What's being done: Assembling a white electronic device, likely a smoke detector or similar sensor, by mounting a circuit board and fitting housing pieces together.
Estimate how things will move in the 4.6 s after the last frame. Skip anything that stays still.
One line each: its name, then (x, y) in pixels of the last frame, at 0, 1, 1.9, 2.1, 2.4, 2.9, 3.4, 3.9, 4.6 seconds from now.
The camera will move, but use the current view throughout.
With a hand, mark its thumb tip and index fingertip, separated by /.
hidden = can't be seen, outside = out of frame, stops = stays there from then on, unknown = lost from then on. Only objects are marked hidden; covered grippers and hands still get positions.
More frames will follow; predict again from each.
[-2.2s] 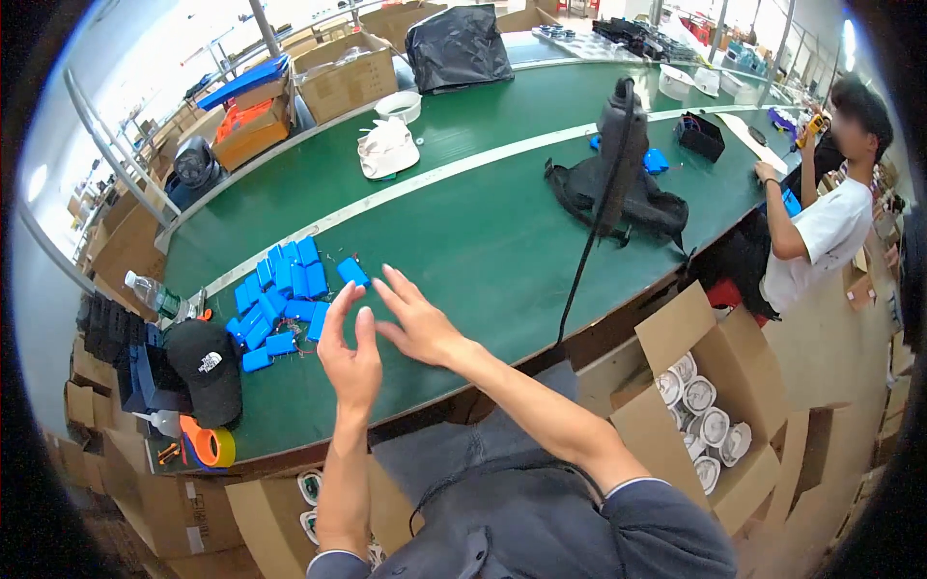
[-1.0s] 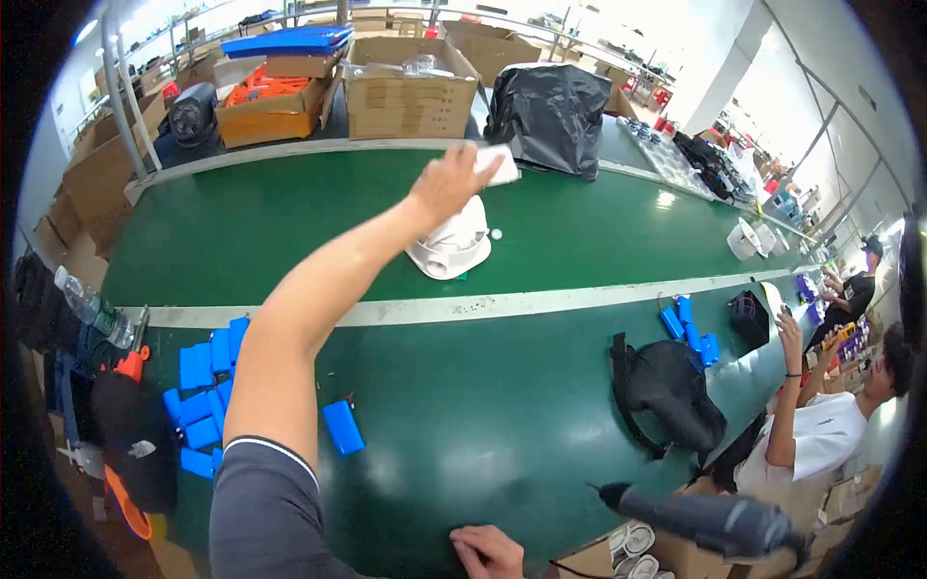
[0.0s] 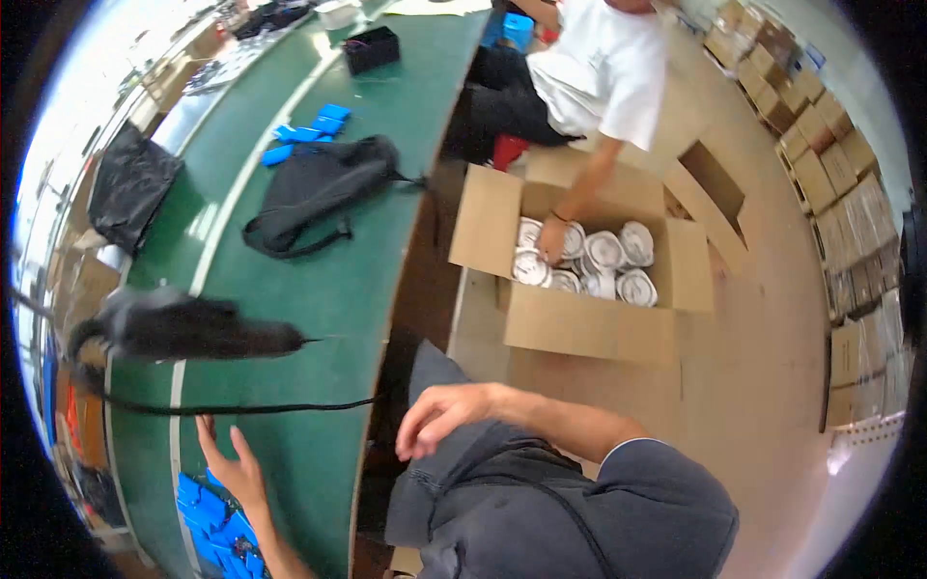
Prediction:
white fan housing: hidden outside outside outside (310, 550) (271, 451) (252, 471) stops
green circuit board with display: hidden hidden outside outside (307, 548) (273, 454) (250, 477) stops
dark grey electric screwdriver: (196, 327) (196, 327) (196, 327) (196, 327) (196, 327) (199, 312) (145, 480) (157, 522) (164, 507)
left hand: (227, 430)/(196, 409) (504, 574)/(509, 576) outside outside outside/(309, 567) (252, 483)/(239, 478) (319, 479)/(234, 462) (322, 483)/(239, 468) unknown
right hand: (419, 437)/(401, 446) (455, 433)/(450, 420) (432, 470)/(442, 441) (438, 393)/(449, 384) (398, 397)/(365, 388) (217, 315)/(199, 268) (177, 470)/(145, 414) (184, 505)/(165, 456) (186, 486)/(170, 444)

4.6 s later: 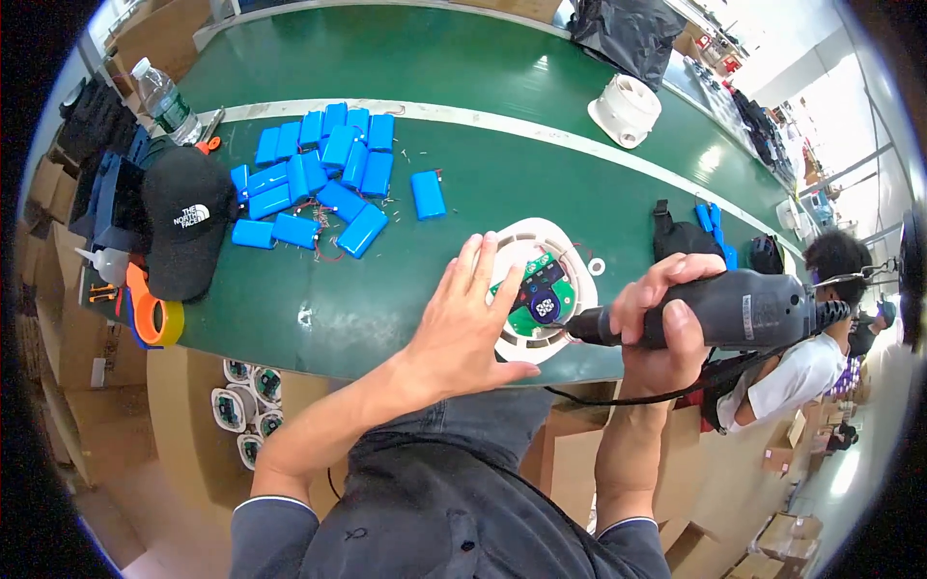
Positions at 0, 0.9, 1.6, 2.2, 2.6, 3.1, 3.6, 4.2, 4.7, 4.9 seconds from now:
white fan housing: (536, 291) (536, 291) (539, 291) (540, 294) (540, 293) (546, 295) (543, 296) (547, 295) (566, 300) (559, 298)
green circuit board with display: (539, 295) (539, 295) (540, 294) (548, 293) (546, 292) (551, 291) (550, 295) (560, 295) (571, 292) (557, 283)
dark grey electric screwdriver: (710, 313) (708, 306) (740, 312) (716, 224) (702, 219) (677, 172) (727, 219) (780, 356) stops
right hand: (677, 310)/(684, 268) (650, 324)/(658, 294) (708, 316)/(711, 270) (669, 213)/(680, 185) (640, 207)/(658, 185) (597, 179)/(610, 174) (653, 202)/(668, 185) (756, 341)/(765, 316) (754, 354)/(760, 326) (748, 345)/(759, 321)

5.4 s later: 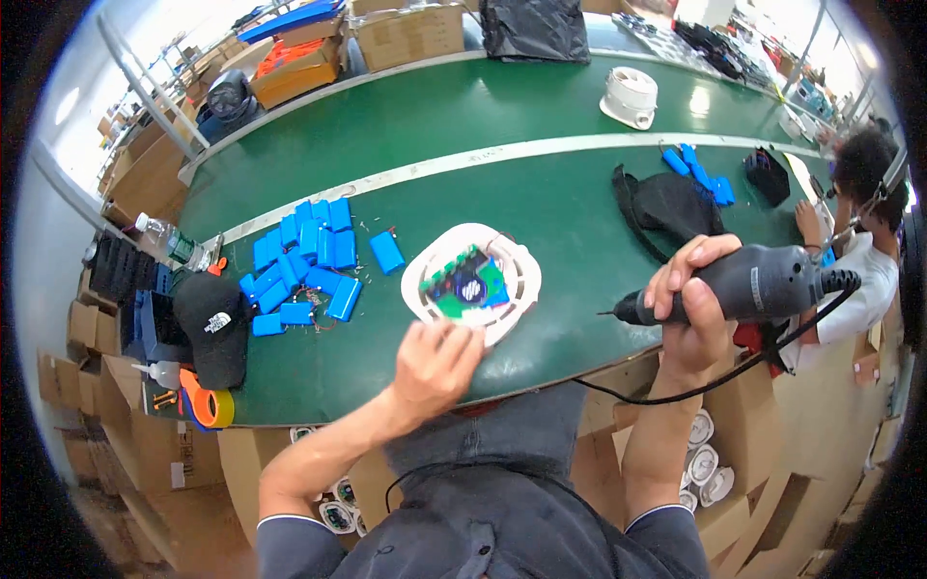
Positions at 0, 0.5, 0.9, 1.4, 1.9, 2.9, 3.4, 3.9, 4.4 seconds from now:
white fan housing: (471, 285) (412, 211) (495, 207) (500, 293) (505, 297) (511, 294) (503, 302) (460, 301) (460, 301)
white plastic ring shroud: hidden (414, 199) (497, 184) (501, 280) (505, 289) (511, 288) (502, 292) (456, 291) (456, 291)
dark grey electric screwdriver: (729, 287) (732, 287) (732, 288) (697, 303) (649, 292) (633, 304) (660, 309) (676, 299) (639, 252)
blue battery pack: (495, 297) (374, 267) (392, 254) (419, 235) stops
left hand: (474, 349)/(477, 336) (357, 217)/(366, 220) (433, 222)/(446, 228) (451, 317)/(452, 314) (520, 346)/(537, 253) (527, 339)/(549, 263) (509, 344)/(544, 272) (519, 352)/(530, 315) (395, 270)/(374, 240)
right hand: (692, 285)/(698, 252) (707, 280)/(713, 250) (702, 279)/(711, 251) (625, 311)/(645, 278) (578, 303)/(595, 275) (555, 317)/(576, 297) (587, 321)/(608, 290) (634, 310)/(637, 271) (561, 261)/(583, 236)

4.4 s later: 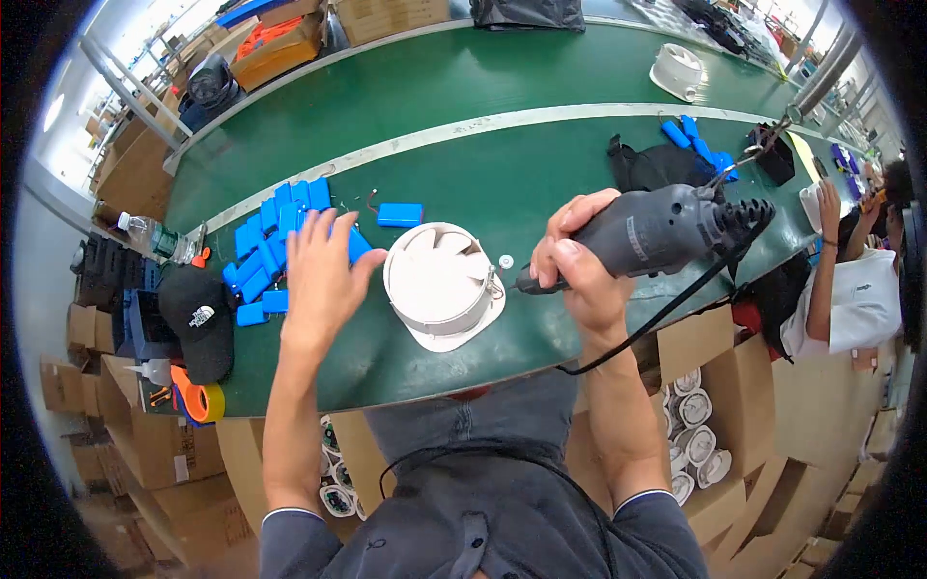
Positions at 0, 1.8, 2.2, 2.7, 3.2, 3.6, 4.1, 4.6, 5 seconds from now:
white fan housing: (443, 287) (448, 288) (442, 293) (438, 286) (437, 284) (436, 282) (437, 283) (424, 285) (424, 285)
dark grey electric screwdriver: (637, 236) (631, 248) (626, 218) (614, 190) (565, 190) (549, 186) (566, 189) (672, 198) (574, 164)
left hand: (373, 254)/(349, 223) (452, 317)/(464, 232) (453, 315)/(476, 225) (454, 231)/(448, 194) (478, 305)/(447, 225) (476, 301)/(449, 225) (462, 309)/(466, 237) (486, 261)/(483, 234) (362, 231)/(339, 204)
right hand: (548, 245)/(573, 217) (532, 258)/(557, 230) (529, 233)/(552, 206) (531, 199)/(551, 176) (491, 202)/(505, 187) (482, 205)/(499, 191) (490, 208)/(512, 190) (579, 187)/(605, 156) (499, 178)/(516, 159)

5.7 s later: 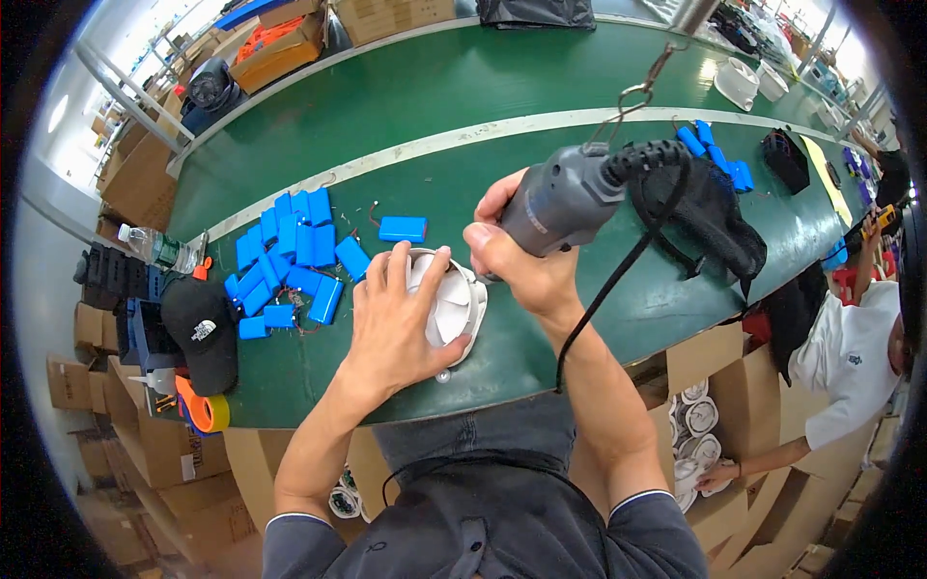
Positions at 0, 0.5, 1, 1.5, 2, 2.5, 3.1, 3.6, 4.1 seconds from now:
white fan housing: (437, 308) (437, 310) (438, 309) (437, 308) (439, 310) (439, 309) (426, 309) (428, 309) (515, 246)
white plastic ring shroud: (432, 301) (431, 302) (432, 302) (432, 301) (434, 302) (434, 301) (422, 302) (421, 302) (472, 195)
dark grey electric screwdriver: (556, 206) (563, 203) (520, 183) (532, 195) (460, 199) (517, 188) (698, 220) (722, 223) (736, 238)
left hand: (455, 337)/(446, 254) (457, 337)/(449, 256) (457, 337)/(448, 256) (457, 336)/(448, 256) (457, 335)/(447, 263) (462, 336)/(451, 258) (415, 233)/(404, 228) (401, 314)/(395, 286) (442, 215)/(456, 208)
right hand: (473, 232)/(492, 207) (480, 229)/(499, 207) (451, 227)/(464, 218) (458, 237)/(473, 213) (423, 243)/(440, 229) (438, 228)/(456, 212) (615, 203)/(632, 172) (674, 211)/(682, 186) (697, 227)/(708, 203)

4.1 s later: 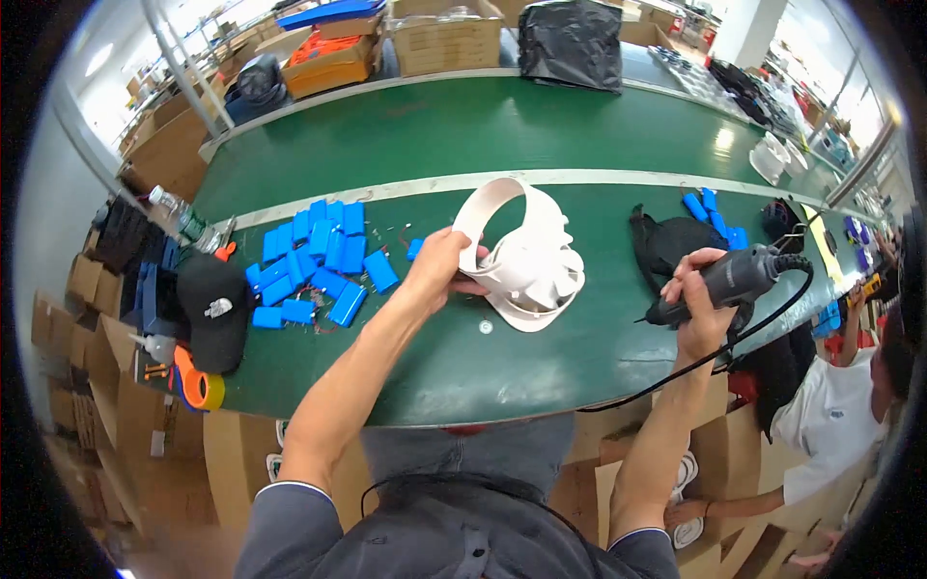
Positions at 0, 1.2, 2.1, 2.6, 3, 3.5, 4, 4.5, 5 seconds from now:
white fan housing: (533, 278) (602, 134) stops
white plastic ring shroud: (503, 229) (606, 124) stops
dark grey electric screwdriver: (721, 284) (740, 334) hidden hidden hidden (735, 292) (718, 356) (700, 338) (702, 335)
white fan housing: hidden hidden (279, 475) (307, 480) (284, 466) (240, 471) (514, 351) stops
left hand: (471, 244)/(482, 240) (514, 147)/(487, 110) (272, 496)/(276, 499) (319, 494)/(327, 499) (293, 482)/(298, 485) (245, 512)/(238, 496) (475, 365)/(449, 373) (473, 255)/(468, 220) (428, 248)/(420, 209)
right hand: (688, 273)/(700, 255) (704, 339)/(709, 307) (731, 252)/(727, 216) unknown

